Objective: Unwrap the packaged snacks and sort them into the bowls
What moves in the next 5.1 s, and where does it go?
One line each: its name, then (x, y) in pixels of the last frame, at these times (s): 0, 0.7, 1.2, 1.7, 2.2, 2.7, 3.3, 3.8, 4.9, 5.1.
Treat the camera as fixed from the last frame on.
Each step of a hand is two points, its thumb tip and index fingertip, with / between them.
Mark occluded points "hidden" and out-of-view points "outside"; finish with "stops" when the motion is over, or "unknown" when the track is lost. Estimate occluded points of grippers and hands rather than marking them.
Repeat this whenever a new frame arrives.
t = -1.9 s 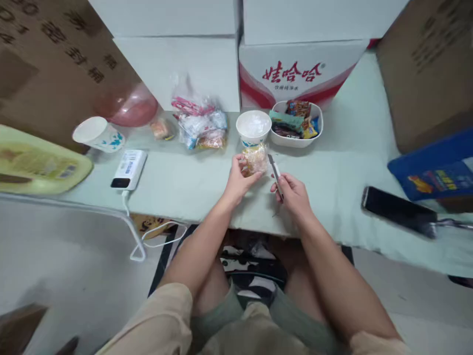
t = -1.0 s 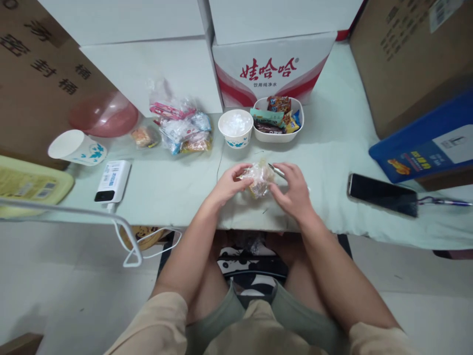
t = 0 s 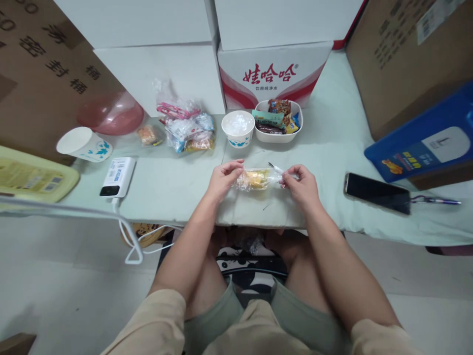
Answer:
yellow snack packet: (256, 179) (253, 172) (248, 173) (243, 173) (235, 175) (246, 172) (242, 182) (253, 178) (307, 131) (278, 82)
clear plastic wrap: (258, 179) (253, 172) (251, 173) (239, 176) (231, 179) (230, 189) (233, 195) (235, 189) (231, 168) (232, 164)
left hand: (242, 167)/(240, 166) (216, 166)/(209, 163) (237, 171)/(234, 173) (226, 168)/(222, 170) (223, 161)/(222, 166) (213, 159)/(214, 165) (222, 155)/(221, 162) (227, 168)/(222, 171) (203, 149)/(197, 156) (207, 148)/(201, 155)
right hand: (281, 173)/(289, 174) (292, 168)/(296, 162) (281, 182)/(278, 181) (242, 185)/(244, 163) (232, 186)/(239, 179) (248, 179)/(254, 164) (254, 171)/(252, 173) (264, 170)/(265, 157) (307, 134)/(296, 122) (267, 95)/(273, 73)

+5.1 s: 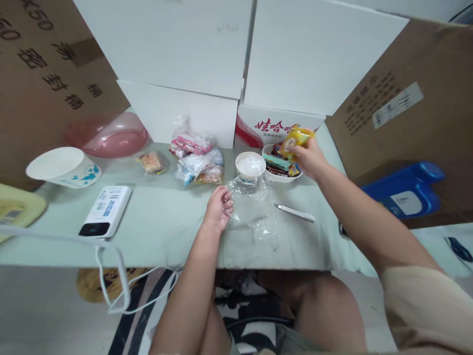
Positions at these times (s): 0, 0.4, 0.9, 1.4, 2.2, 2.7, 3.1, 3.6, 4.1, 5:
yellow snack packet: (295, 142) (274, 143) (278, 146) stops
clear plastic wrap: (253, 206) (257, 213) (260, 210) (257, 211) (252, 223) (263, 227) (264, 229) (254, 236) (254, 240) (270, 237)
left hand: (231, 189)/(222, 194) (237, 192)/(226, 198) (242, 192)/(231, 197) (235, 191)/(227, 194) (234, 234)/(235, 224) (233, 233)/(233, 217) (248, 236)/(260, 215) (234, 251)/(245, 217) (228, 229)/(235, 220) (244, 256)/(241, 237)
right hand: (286, 150)/(290, 134) (272, 149)/(274, 137) (277, 154)/(275, 141) (290, 144)/(290, 133) (269, 261)/(258, 245) (308, 241)/(293, 238) (282, 232)/(276, 211) (271, 238)/(268, 217) (288, 275)/(276, 266) (306, 219)/(300, 219)

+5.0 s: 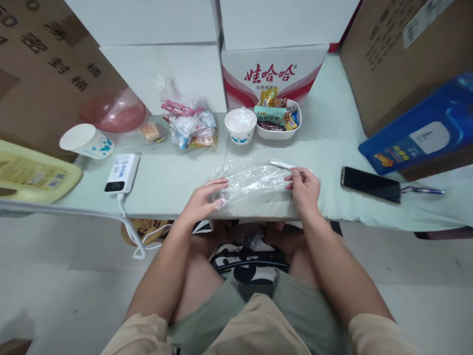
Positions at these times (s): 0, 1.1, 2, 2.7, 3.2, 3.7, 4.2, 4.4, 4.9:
clear plastic wrap: (253, 184) (230, 185) (242, 194) (242, 187) (241, 182) (249, 178) (249, 182) (246, 182) (235, 185)
left hand: (224, 198)/(226, 185) (191, 176)/(192, 180) (222, 164)/(219, 151) (216, 149)/(220, 155) (230, 160)/(221, 145) (241, 171)/(242, 164) (226, 160)/(231, 165) (234, 172)/(228, 161) (228, 167)/(219, 154)
right hand: (292, 166)/(290, 169) (266, 186)/(265, 169) (244, 181)/(249, 184) (252, 173)/(250, 177) (250, 175)/(251, 170) (260, 170)/(255, 163) (272, 173)/(263, 173) (268, 167)/(266, 161) (247, 172)/(247, 173)

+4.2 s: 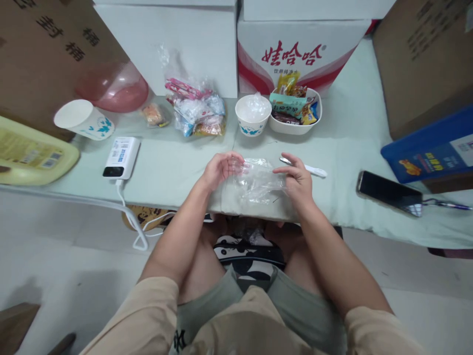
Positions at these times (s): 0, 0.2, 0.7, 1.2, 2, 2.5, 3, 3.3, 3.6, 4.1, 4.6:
clear plastic wrap: (258, 181) (254, 181) (242, 183) (236, 167) (242, 168) (238, 175) (241, 172) (238, 173) (240, 174) (241, 180) (242, 173)
left hand: (235, 156)/(240, 161) (242, 169)/(237, 156) (237, 163)/(228, 147) (226, 155)/(216, 143) (230, 153)/(215, 141) (232, 157)/(226, 152) (237, 157)/(231, 146) (232, 156)/(227, 151) (236, 160)/(230, 149) (240, 162)/(232, 148) (236, 156)/(224, 144)
right hand: (283, 173)/(273, 173) (280, 166)/(278, 160) (257, 171)/(256, 171) (262, 167)/(264, 161) (259, 166)/(259, 171) (266, 161)/(261, 158) (257, 171)/(257, 162) (264, 160)/(262, 162) (264, 161)/(259, 164) (258, 168)/(257, 164) (262, 165)/(261, 168)

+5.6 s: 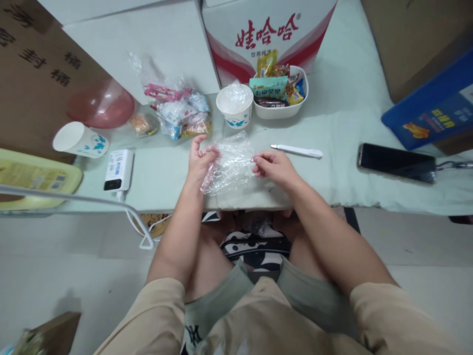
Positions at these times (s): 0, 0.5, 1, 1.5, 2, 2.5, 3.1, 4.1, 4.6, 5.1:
clear plastic wrap: (231, 167) (230, 166) (237, 175) (241, 167) (241, 163) (244, 168) (244, 164) (230, 105) hidden hidden
left hand: (221, 150)/(205, 138) (222, 151)/(205, 138) (231, 153)/(216, 138) (226, 155)/(224, 156) unknown
right hand: (247, 159)/(250, 164) (261, 145)/(261, 153) (251, 157)/(257, 142) (250, 154)/(254, 151) (250, 159)/(253, 156) (259, 160)/(254, 153) (246, 167)/(244, 163) (236, 105)/(229, 104) (218, 119)/(223, 113) (218, 105)/(226, 106)

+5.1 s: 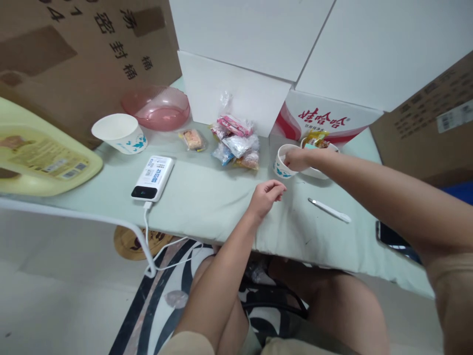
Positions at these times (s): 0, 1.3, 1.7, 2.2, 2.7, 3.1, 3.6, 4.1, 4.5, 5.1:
pink snack pack in clear wrap: (234, 125) (307, 195) (301, 191) (309, 220) (305, 218) (306, 218) (304, 198) (291, 190) (290, 186) (275, 181)
left hand: (285, 187)/(286, 191) (318, 212)/(305, 187) (326, 211)/(308, 189) (328, 231)/(316, 197) (318, 232)/(311, 193) (322, 225)/(308, 191) (325, 210)/(313, 186) (311, 201)/(305, 192) (311, 195)/(303, 190) (297, 186)/(280, 174)
right hand: (275, 149)/(283, 153) (303, 210)/(323, 190) (328, 220)/(340, 201) (357, 214)/(337, 188) (336, 203)/(334, 189) (342, 219)/(333, 223) (321, 209)/(312, 201) (307, 209)/(306, 189) (304, 209)/(298, 194) (337, 208)/(329, 205)

